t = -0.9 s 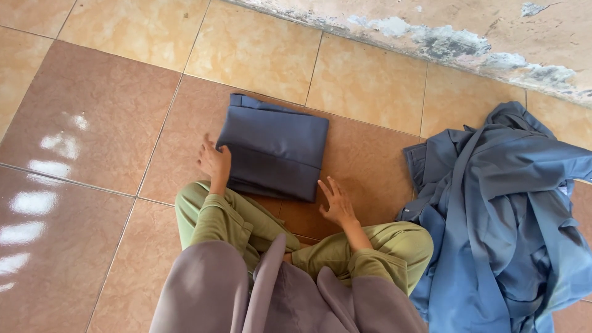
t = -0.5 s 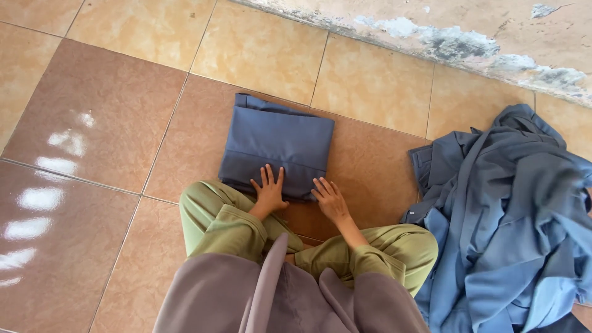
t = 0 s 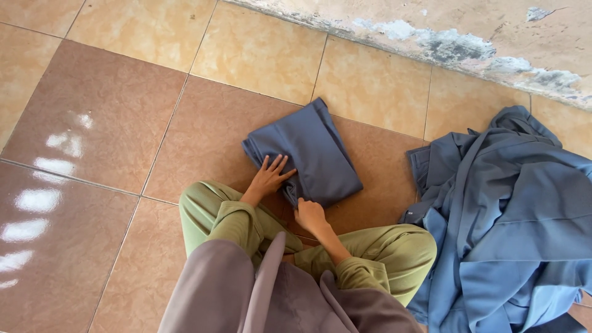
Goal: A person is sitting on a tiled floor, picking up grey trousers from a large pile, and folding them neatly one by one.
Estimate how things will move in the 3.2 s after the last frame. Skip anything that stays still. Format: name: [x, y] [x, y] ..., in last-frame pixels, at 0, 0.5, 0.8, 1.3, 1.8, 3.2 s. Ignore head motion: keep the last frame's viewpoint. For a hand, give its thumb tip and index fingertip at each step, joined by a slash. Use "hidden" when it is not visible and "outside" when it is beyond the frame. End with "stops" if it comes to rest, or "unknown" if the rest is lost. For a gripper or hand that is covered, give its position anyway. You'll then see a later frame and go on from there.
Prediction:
left hand: [280, 183]/[297, 169] [301, 215]/[299, 180] [281, 190]/[297, 171] [274, 170]/[264, 164] [283, 171]/[273, 162] [289, 164]/[277, 156]
right hand: [296, 210]/[300, 203] [349, 198]/[346, 178] [338, 196]/[340, 190] [336, 190]/[344, 184] [330, 193]/[335, 190] [329, 190]/[336, 181]

